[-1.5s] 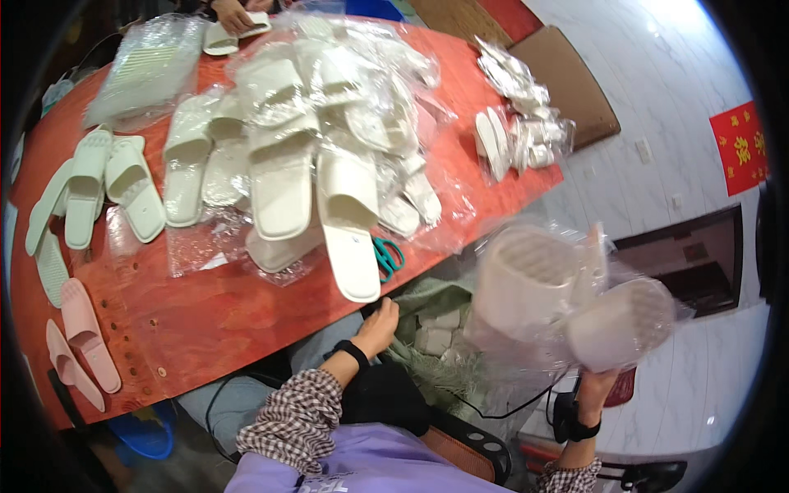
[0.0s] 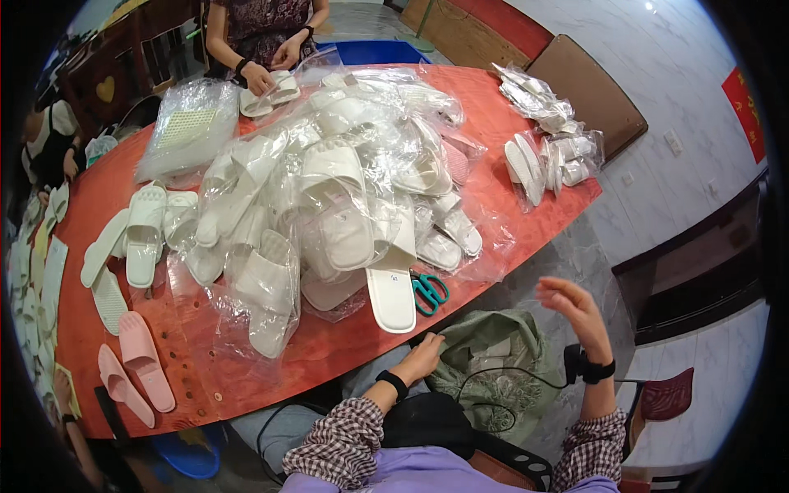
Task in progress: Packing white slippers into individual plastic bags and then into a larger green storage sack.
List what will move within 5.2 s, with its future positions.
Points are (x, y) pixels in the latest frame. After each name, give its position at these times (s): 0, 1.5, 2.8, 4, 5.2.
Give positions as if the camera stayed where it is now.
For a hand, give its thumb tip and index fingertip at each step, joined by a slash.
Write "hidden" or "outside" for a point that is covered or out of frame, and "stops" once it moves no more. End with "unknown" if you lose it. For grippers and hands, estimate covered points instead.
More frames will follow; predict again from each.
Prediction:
pair of white slippers: (385, 259) (426, 242) (259, 355) (191, 380) (120, 340)
clear plastic bag: (382, 240) (397, 222) (209, 286) (168, 342) (270, 341)
left hand: (434, 358)/(442, 338) (341, 254)/(349, 240) (224, 387)/(213, 356) (212, 426)/(199, 401) (156, 368)/(166, 345)
right hand: (552, 297)/(543, 280) (448, 253)/(447, 206) (341, 378)/(352, 323) (261, 424)/(241, 388) (406, 288)/(400, 244)

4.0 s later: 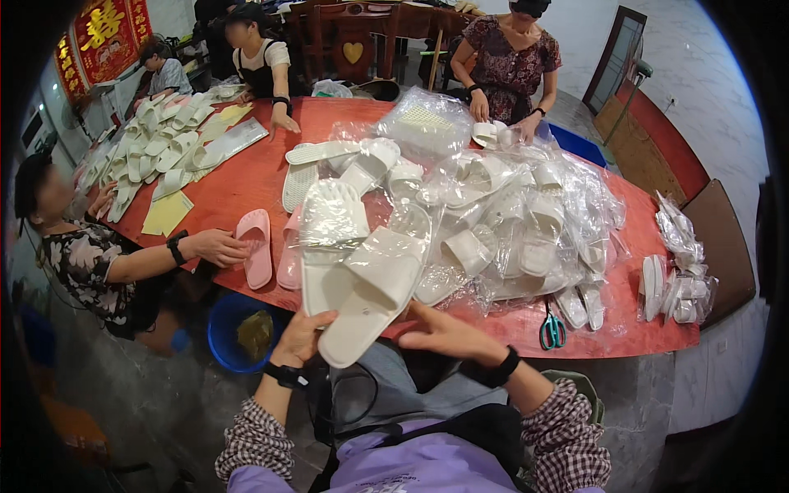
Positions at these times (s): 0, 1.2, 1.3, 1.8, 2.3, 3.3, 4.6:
pair of white slippers: (357, 271) (299, 212) stops
clear plastic bag: (364, 234) (465, 275) (463, 287) (459, 307) (463, 359) (435, 327) (435, 327)
pair of white slippers: (456, 259) (456, 259) (456, 259) (456, 259) (456, 259) (456, 259) (418, 201)
clear plastic bag: (456, 265) (456, 265) (456, 265) (456, 265) (456, 265) (456, 265) (411, 208)
left hand: (336, 316)/(339, 295) (333, 244)/(343, 242) (362, 261)/(374, 259) (372, 307)/(379, 292) (446, 336)/(458, 329) (340, 284)/(335, 280) (431, 329)/(433, 303)
right hand: (409, 326)/(401, 300) (571, 284)/(573, 262) (554, 304)/(557, 280) (590, 300)/(578, 276) (519, 323)/(503, 311) (510, 284)/(499, 269) (472, 211)/(463, 215)

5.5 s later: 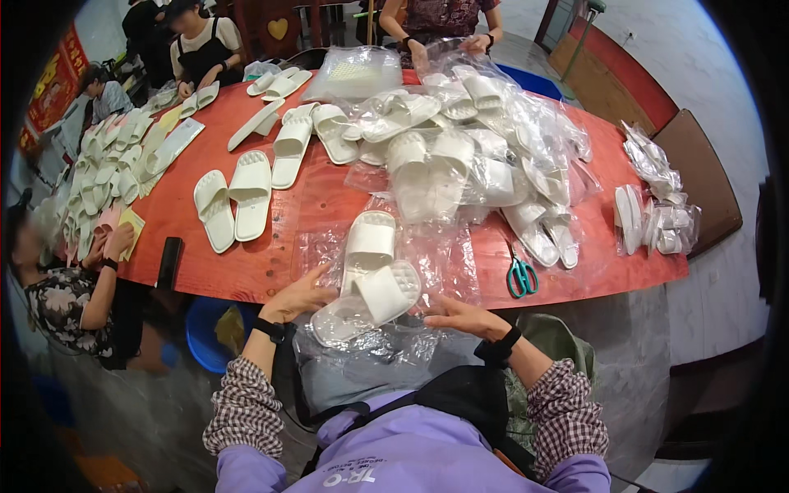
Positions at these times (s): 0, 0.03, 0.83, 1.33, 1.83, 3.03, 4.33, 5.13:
pair of white slippers: (367, 277) (369, 278) (371, 281) (387, 279) (395, 280) (402, 280) (241, 169) (241, 169)
clear plastic bag: (370, 290) (373, 291) (378, 288) (390, 281) (394, 278) (390, 281) (392, 270) (384, 268)
left hand: (329, 269)/(337, 269) (333, 277)/(336, 270) (351, 280)/(354, 260) (373, 247)/(388, 228) (328, 257)/(330, 237) (377, 286)/(385, 260) (402, 311)/(408, 264) unknown
right hand: (433, 311)/(422, 294) (431, 310)/(420, 293) (437, 242)/(426, 241) (454, 223)/(428, 226) (455, 237)/(465, 245) (455, 235)/(462, 240) (460, 257)/(475, 227) (460, 188)/(436, 176)

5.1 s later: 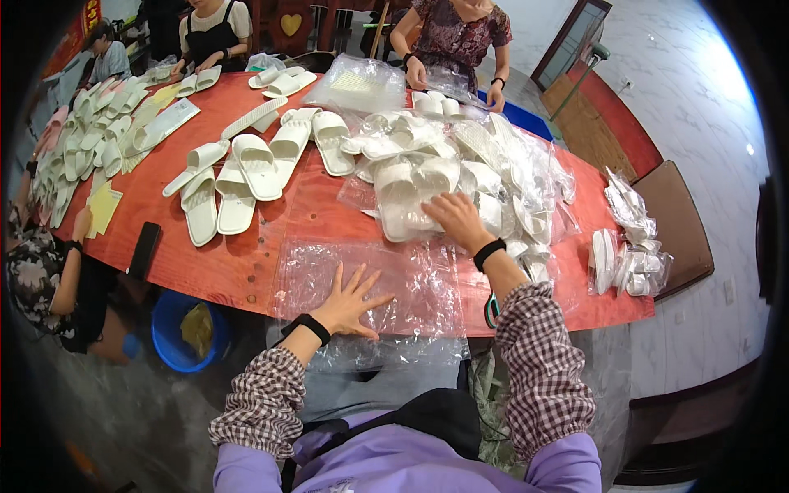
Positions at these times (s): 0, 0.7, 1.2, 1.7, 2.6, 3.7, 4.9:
pair of white slippers: (415, 195) (397, 281) (390, 287) (389, 308) (391, 299) (390, 294) (401, 295)
clear plastic bag: (415, 203) (397, 285) (390, 296) (383, 308) (378, 297) (372, 290) (369, 288)
right hand: (444, 216)/(423, 202) (388, 349)/(374, 316) (449, 286)/(454, 270) (451, 313)/(453, 305) (444, 248)/(447, 254) stops

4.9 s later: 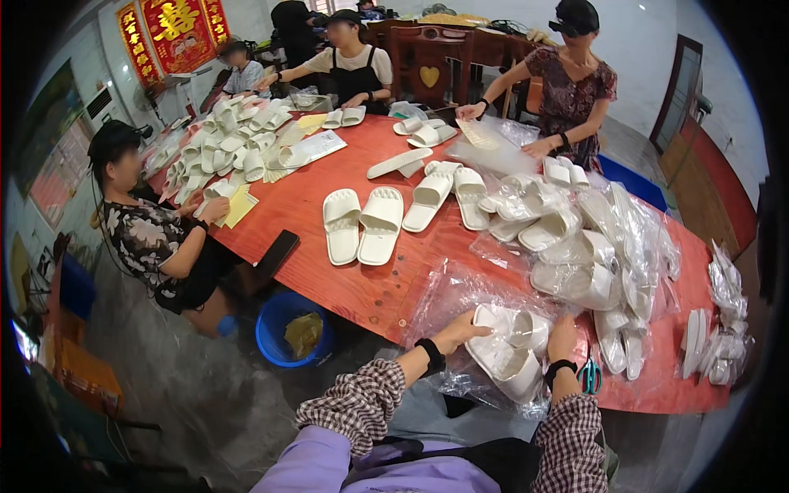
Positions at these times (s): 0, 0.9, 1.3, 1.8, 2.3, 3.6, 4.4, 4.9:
pair of white slippers: (509, 349) (386, 206) stops
bagged pair of white slippers: (576, 271) (576, 271) (576, 271) (576, 271) (577, 264) (485, 259) (571, 281) (557, 278)
left hand: (494, 332)/(496, 316) (407, 222)/(391, 201) (514, 349)/(523, 320) (478, 350)/(488, 318) (484, 351)/(491, 315) (495, 353)/(507, 303) (478, 351)/(492, 304) (474, 338)/(484, 308)
right hand: (560, 319)/(562, 320) (566, 322)/(568, 321) (562, 322)/(564, 319) (560, 320)/(563, 320) (575, 300)/(579, 298) (269, 79)/(295, 85) (641, 207)/(637, 203) (514, 339)/(511, 321)

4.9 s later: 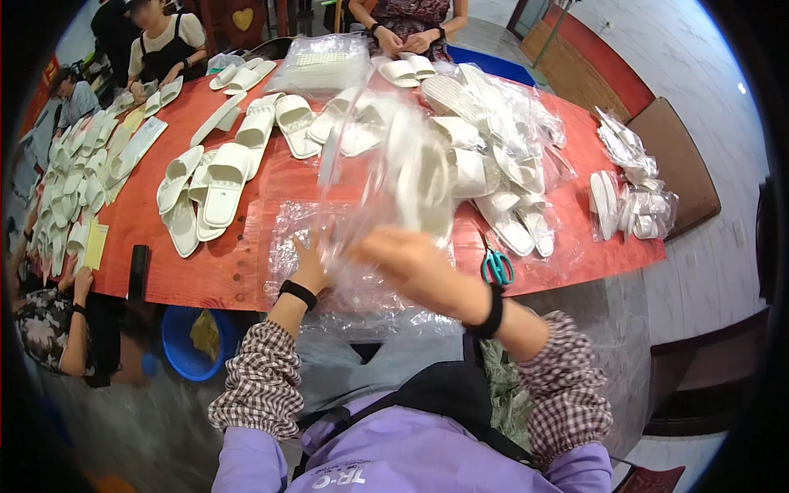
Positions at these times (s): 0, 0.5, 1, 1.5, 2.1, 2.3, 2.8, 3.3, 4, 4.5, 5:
bagged pair of white slippers: (401, 185) (377, 262) (377, 274) (374, 266) (376, 263) (379, 264) (366, 261) (365, 261) (361, 259) (355, 252) (388, 250)
left hand: (352, 272)/(350, 237) (340, 270)/(339, 248) (332, 259)/(331, 241) (293, 254)/(295, 240) (306, 280)/(286, 279) (311, 274)/(303, 273) (297, 259)/(293, 229) (311, 267)/(319, 228) (302, 259)/(309, 227) (291, 250)/(290, 221) (305, 228)/(320, 203)
right hand: (376, 272)/(361, 255) (429, 258)/(430, 238) (434, 251)/(439, 253) (435, 220)/(441, 222) (414, 256)/(426, 226) (413, 259)/(425, 229) (407, 256)/(420, 228) (460, 252)/(463, 231) (556, 288)/(556, 285) (384, 255)/(391, 222) (574, 264)/(575, 251)

